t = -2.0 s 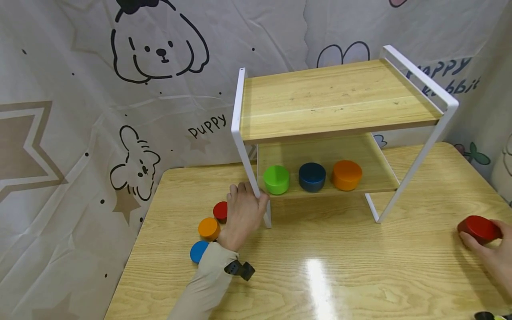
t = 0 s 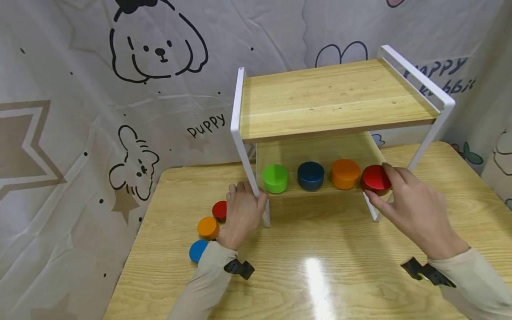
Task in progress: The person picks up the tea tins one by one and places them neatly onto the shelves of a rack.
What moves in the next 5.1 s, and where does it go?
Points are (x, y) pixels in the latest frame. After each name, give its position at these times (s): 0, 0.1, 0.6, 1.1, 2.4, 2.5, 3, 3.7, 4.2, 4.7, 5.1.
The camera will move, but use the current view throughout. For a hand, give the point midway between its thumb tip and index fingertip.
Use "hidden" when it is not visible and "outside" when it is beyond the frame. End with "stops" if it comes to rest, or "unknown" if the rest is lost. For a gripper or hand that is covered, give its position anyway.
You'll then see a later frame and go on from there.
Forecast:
blue round tea tin: (199, 252) (199, 252) (199, 252) (199, 252) (199, 252) (201, 250) (201, 250) (206, 247) (224, 230) (245, 220) (282, 208)
left hand: (257, 194) (258, 194) (257, 194) (257, 196) (206, 243) (204, 244) (203, 248) (208, 242) (226, 225) (248, 212) (283, 201)
right hand: (371, 182) (372, 180) (373, 174) (396, 195) (394, 189) stops

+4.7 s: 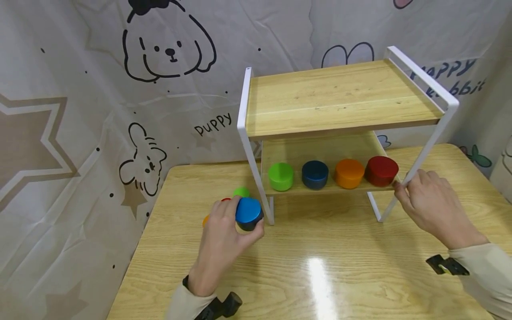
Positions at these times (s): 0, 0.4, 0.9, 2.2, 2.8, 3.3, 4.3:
blue round tea tin: (249, 214) (283, 202) (322, 168) (399, 106) (409, 101) stops
left hand: (252, 209) (287, 198) (324, 165) (394, 107) (405, 102) (405, 102) (401, 103)

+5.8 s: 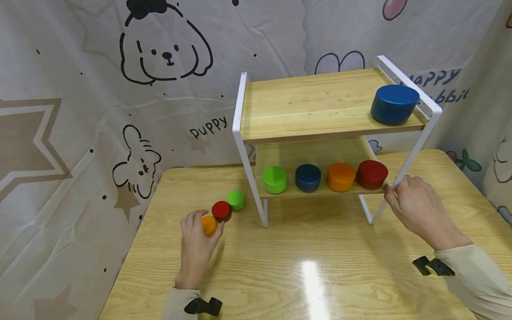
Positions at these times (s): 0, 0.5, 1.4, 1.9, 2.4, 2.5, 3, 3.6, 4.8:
orange round tea tin: (208, 226) (207, 228) (209, 228) (212, 229) (224, 225) (226, 224) (252, 215) (300, 170) (339, 115)
left hand: (218, 217) (209, 224) (211, 224) (216, 224) (226, 221) (229, 220) (254, 211) (303, 171) (340, 114)

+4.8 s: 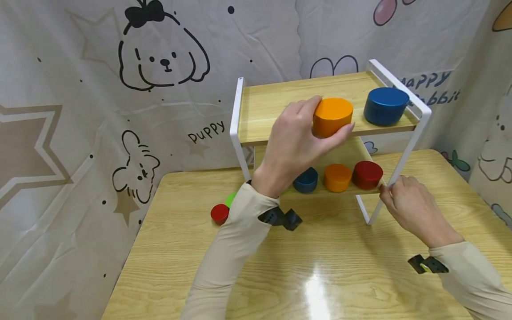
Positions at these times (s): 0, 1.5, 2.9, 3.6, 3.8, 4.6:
orange round tea tin: (332, 117) (341, 110) stops
left hand: (333, 116) (324, 115) (283, 173) (227, 212) (224, 212) (222, 213)

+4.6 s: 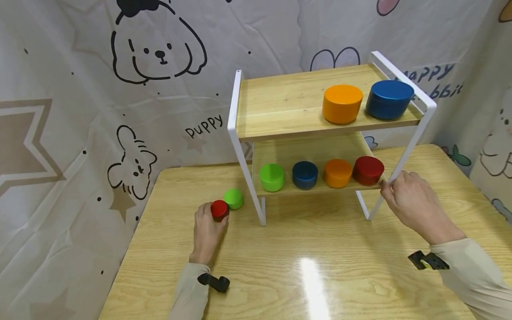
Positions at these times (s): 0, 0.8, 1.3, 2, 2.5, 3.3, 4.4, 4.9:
red round tea tin: (219, 211) (217, 211) (214, 207) (219, 205) (225, 202) (244, 188) (282, 134) (291, 116)
left hand: (221, 209) (218, 208) (218, 204) (222, 201) (228, 199) (246, 185) (284, 132) (293, 114)

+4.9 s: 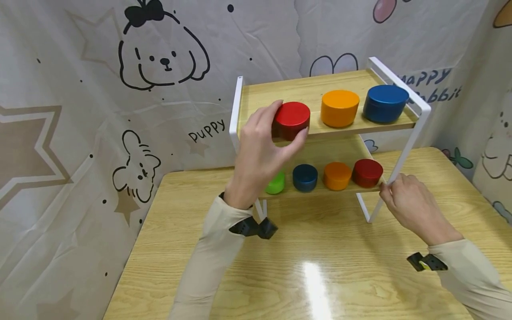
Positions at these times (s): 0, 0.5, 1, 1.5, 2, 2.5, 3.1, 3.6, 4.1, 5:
red round tea tin: (291, 120) (299, 113) stops
left hand: (292, 117) (299, 109) (289, 110) (270, 137) (229, 183) (233, 196) (235, 201) stops

